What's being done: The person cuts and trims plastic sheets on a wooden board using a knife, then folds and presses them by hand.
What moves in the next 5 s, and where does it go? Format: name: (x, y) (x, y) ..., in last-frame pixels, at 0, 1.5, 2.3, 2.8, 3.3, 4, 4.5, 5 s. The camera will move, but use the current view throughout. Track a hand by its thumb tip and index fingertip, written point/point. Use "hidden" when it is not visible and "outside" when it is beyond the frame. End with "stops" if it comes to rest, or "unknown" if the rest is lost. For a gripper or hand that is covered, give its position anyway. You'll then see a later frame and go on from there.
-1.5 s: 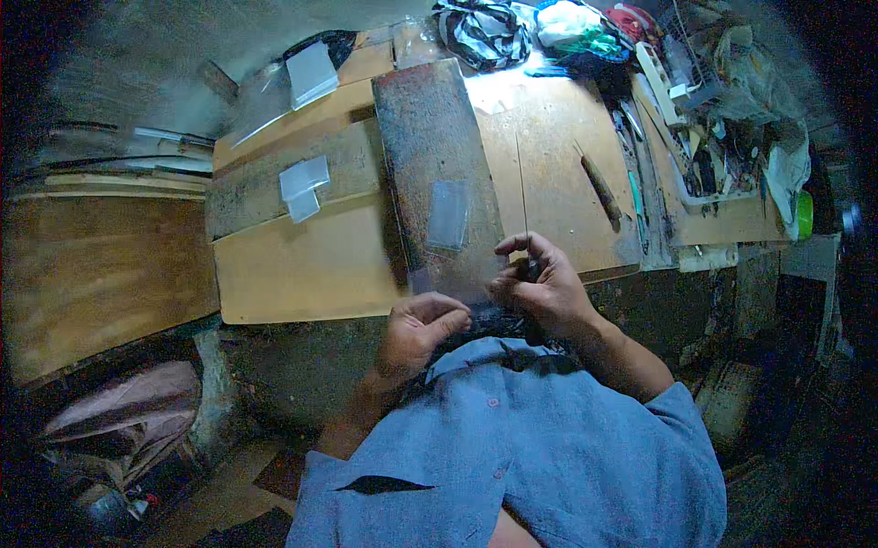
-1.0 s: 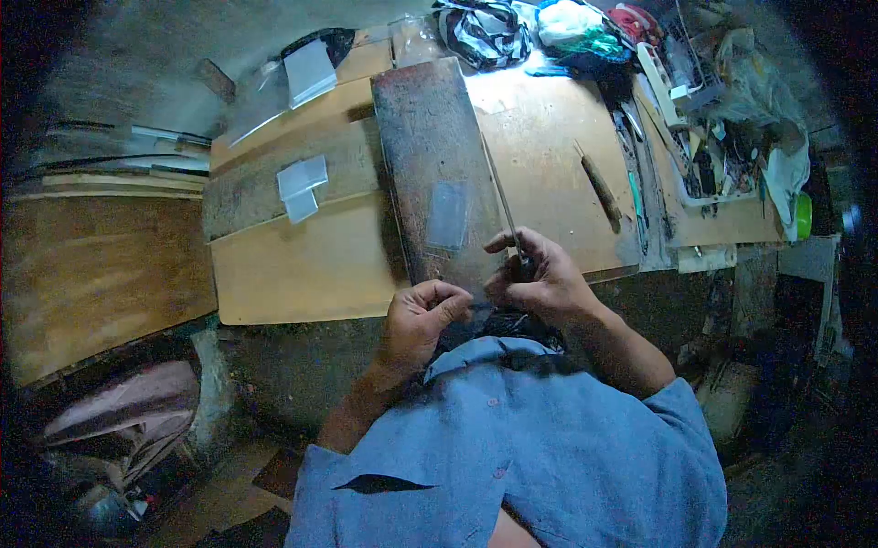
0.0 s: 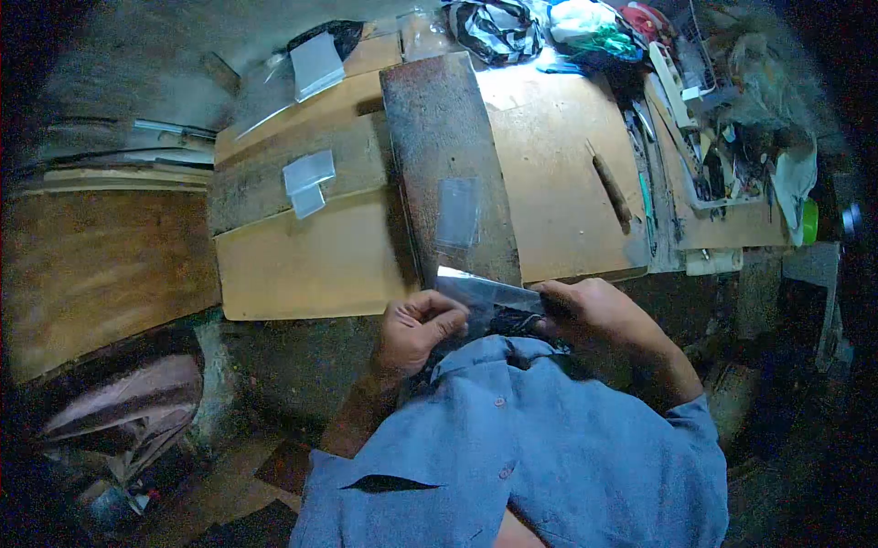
knife with dark handle: (510, 295) (490, 168) (542, 87) (524, 77) (554, 102) (571, 271) (588, 247) (604, 259)
clear plastic sheet: (469, 299) (459, 209) (459, 208) (459, 208) (459, 208) hidden hidden hidden
clear plastic sheet: hidden hidden hidden (500, 91) (528, 123) (554, 311) (514, 295) (523, 293)
left hand: (457, 309)/(459, 310) (445, 290)/(442, 283) (438, 293)/(440, 299) (441, 298)/(444, 300) (440, 296)/(442, 297) (492, 273)/(523, 291) (477, 285)/(482, 296) (484, 283)/(490, 296)
right hand: (550, 327)/(540, 298) (474, 194)/(482, 174) (522, 101)/(538, 104) (521, 98)/(529, 99) (540, 113)/(547, 125) (581, 315)/(567, 307) (546, 295)/(558, 271) (560, 291)/(571, 269)

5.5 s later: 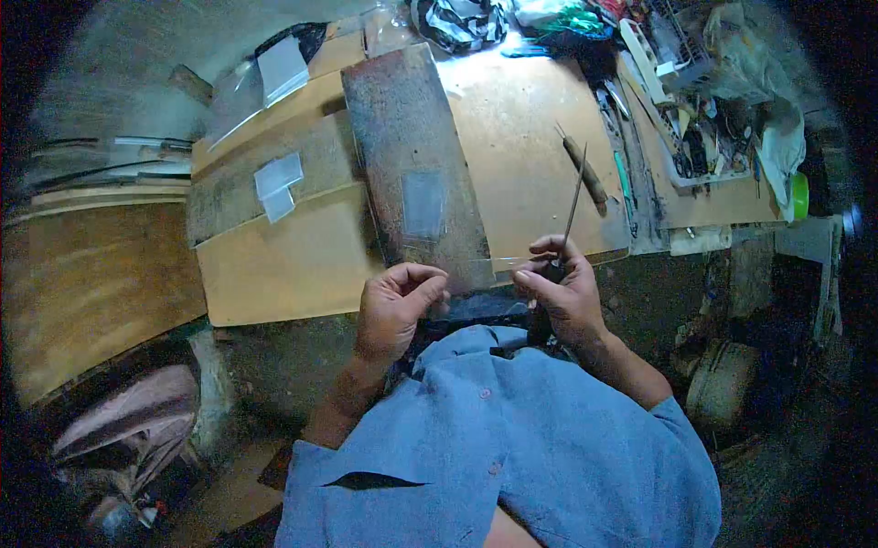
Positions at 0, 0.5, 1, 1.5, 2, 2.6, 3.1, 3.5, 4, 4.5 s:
knife with dark handle: (565, 238) (519, 235) (515, 233) (510, 289) (495, 285) (481, 277) (494, 224) (512, 221) (497, 231) (494, 286)
clear plastic sheet: (480, 281) (475, 286) (471, 289) (429, 265) (459, 282) (456, 297) (457, 283) (459, 280) (461, 282) (405, 258)
left hand: (437, 275)/(442, 278) (459, 283)/(461, 283) (456, 280)/(460, 295) (396, 255)/(407, 271) (448, 293)/(448, 297) (455, 316)/(455, 321) (437, 269)/(442, 269) (432, 284)/(438, 281) (447, 292)/(452, 298) (381, 258)/(393, 268)
right hand: (521, 275)/(532, 250) (492, 290)/(501, 253) (486, 282)/(489, 254) (539, 318)/(534, 291) (522, 313)/(517, 288) (518, 291)/(516, 270) (466, 285)/(472, 257) (474, 265)/(485, 234) (476, 282)/(477, 247) (521, 312)/(515, 291)

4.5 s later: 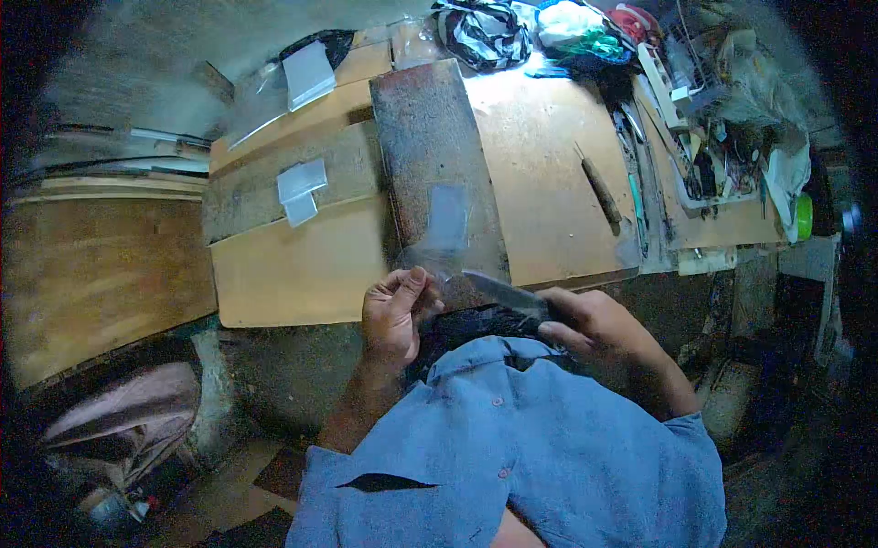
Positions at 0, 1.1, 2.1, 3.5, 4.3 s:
knife with dark handle: (521, 300) (500, 287) (507, 163) (521, 80) (604, 244)
clear plastic sheet: (432, 270) (472, 302) (449, 218) stops
clear plastic sheet: hidden hidden hidden (491, 95) (539, 297)
left hand: (414, 270)/(424, 279) (472, 325)/(472, 329) (424, 300)/(416, 287) (422, 311)/(423, 308) (494, 286)/(510, 271)
right hand: (547, 325)/(540, 305) (535, 301)/(530, 275) (493, 185)/(501, 165) (510, 96)/(516, 99) (583, 285)/(586, 279)

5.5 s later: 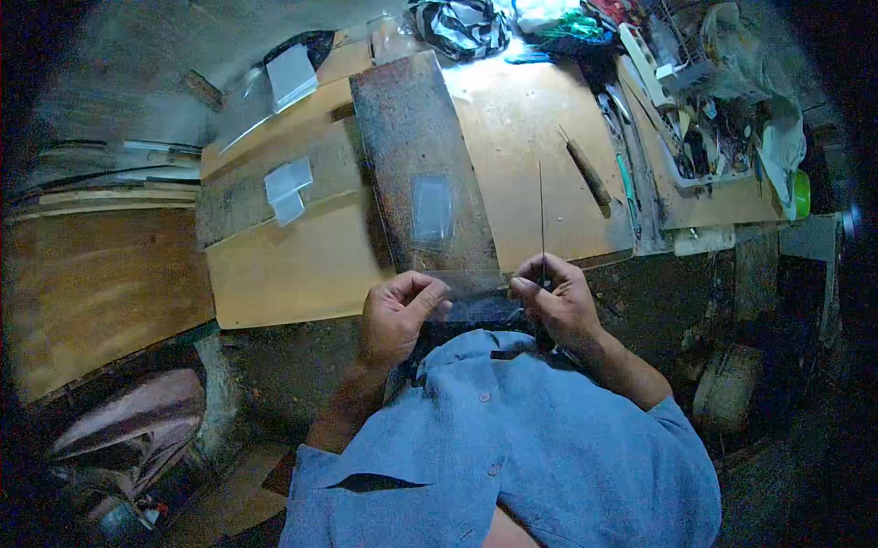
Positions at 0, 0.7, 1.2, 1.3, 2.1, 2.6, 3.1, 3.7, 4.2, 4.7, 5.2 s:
knife with dark handle: (543, 255) (529, 253) (524, 257) (522, 258) (516, 302) (488, 295) (525, 254) (524, 264) (500, 292) (480, 290) (483, 281)
clear plastic sheet: (479, 297) (487, 294) (487, 291) (486, 291) (455, 284) (470, 294) (464, 284) (444, 278) (465, 294) stops
left hand: (442, 285)/(445, 291) (473, 288)/(474, 290) (471, 285)/(476, 304) (470, 285)/(475, 302) (430, 277)/(439, 289) (466, 310)/(470, 311) (450, 294)/(456, 299) (426, 275)/(438, 293) (460, 309)/(460, 306) (469, 323)/(469, 324) (458, 330)/(460, 328)
right hand: (517, 282)/(519, 282) (505, 292)/(507, 284) (503, 290)/(506, 292) (502, 286)/(507, 293) (546, 330)/(556, 315) (512, 319)/(528, 304) (508, 298)/(509, 280) (535, 296)/(539, 284) (529, 318)/(535, 296) (519, 310)/(522, 283) (524, 299)/(528, 279)

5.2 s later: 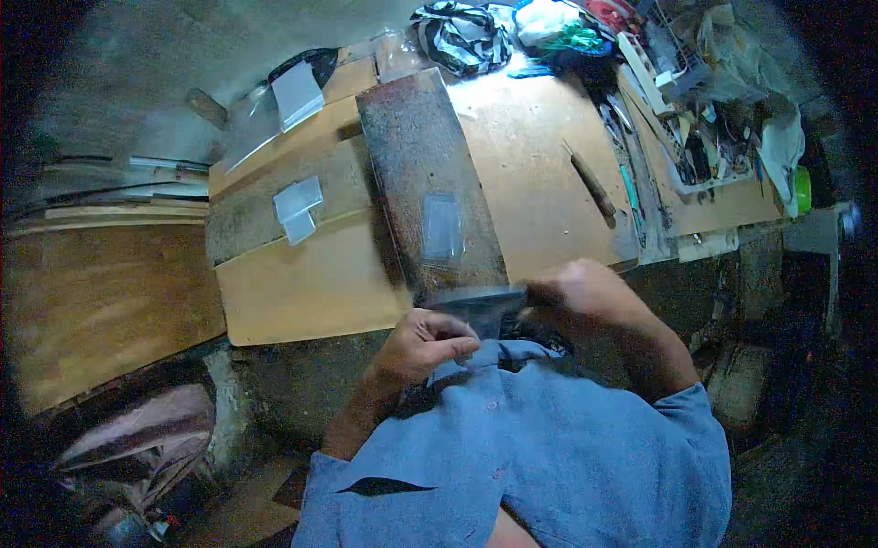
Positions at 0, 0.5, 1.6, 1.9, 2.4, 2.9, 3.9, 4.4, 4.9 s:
knife with dark handle: (494, 297) (508, 263) (508, 251) (505, 300) (487, 299) (466, 303) (469, 187) (527, 131) (498, 80)
clear plastic sheet: (476, 315) (471, 307) (454, 298) (432, 294) (453, 307) (459, 315) (441, 224) stops
left hand: (471, 346)/(473, 344) (452, 300)/(455, 300) (435, 302)/(444, 310) (404, 290)/(414, 301) (445, 322)/(449, 320) (469, 340)/(470, 344) (440, 306)/(441, 296) (428, 315)/(432, 327) (427, 320)/(430, 322)
right hand: (534, 314)/(538, 294) (485, 307)/(483, 286) (509, 285)/(500, 261) (530, 324)/(528, 300) (516, 325)/(512, 296) (495, 322)/(496, 293) (454, 219)/(458, 202) (509, 145)/(523, 137) (481, 99)/(499, 103)

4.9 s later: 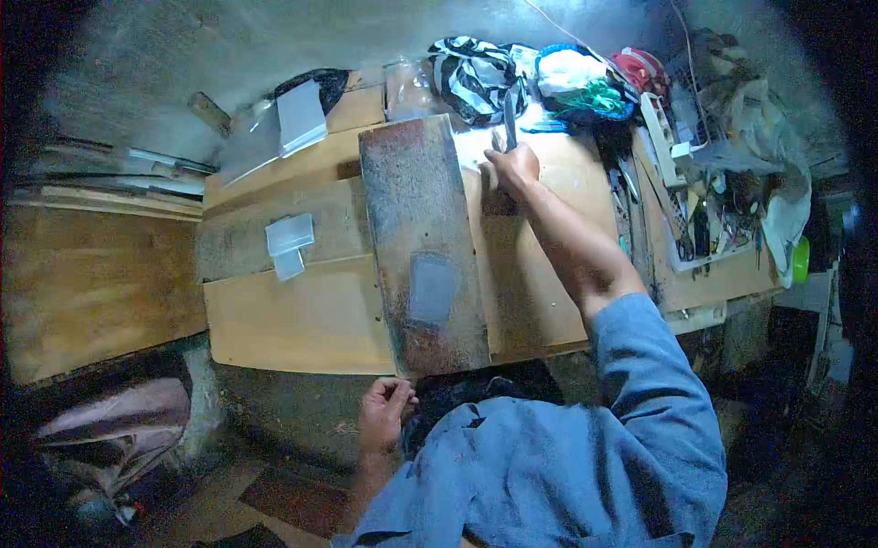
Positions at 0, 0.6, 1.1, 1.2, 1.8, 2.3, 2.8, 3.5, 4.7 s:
knife with dark handle: (510, 134) (508, 127) (544, 149) (548, 151) (592, 169) (619, 215) (621, 287) (601, 314) (576, 291)
small pile of clear plastic sheets: (473, 149) (477, 147) (500, 158) (507, 161) (548, 185) stops
clear plastic sheet: hidden hidden hidden hidden hidden (592, 213) (579, 316) (543, 348) (475, 356)
left hand: (406, 384)/(408, 385) (407, 385)/(409, 385) (412, 384)/(414, 382) (413, 385)/(414, 382) (426, 387)/(429, 384) (447, 381)/(449, 379) (522, 338)/(519, 320) (516, 365)/(511, 354) (449, 352)/(451, 357)
right hand: (489, 153)/(507, 159) (497, 146)/(506, 153) (523, 160)/(528, 164) (527, 162)/(533, 165) (568, 180)/(576, 176) (600, 207)/(601, 206) (598, 317)/(595, 303) (572, 354)/(571, 341) (554, 295)/(552, 299)

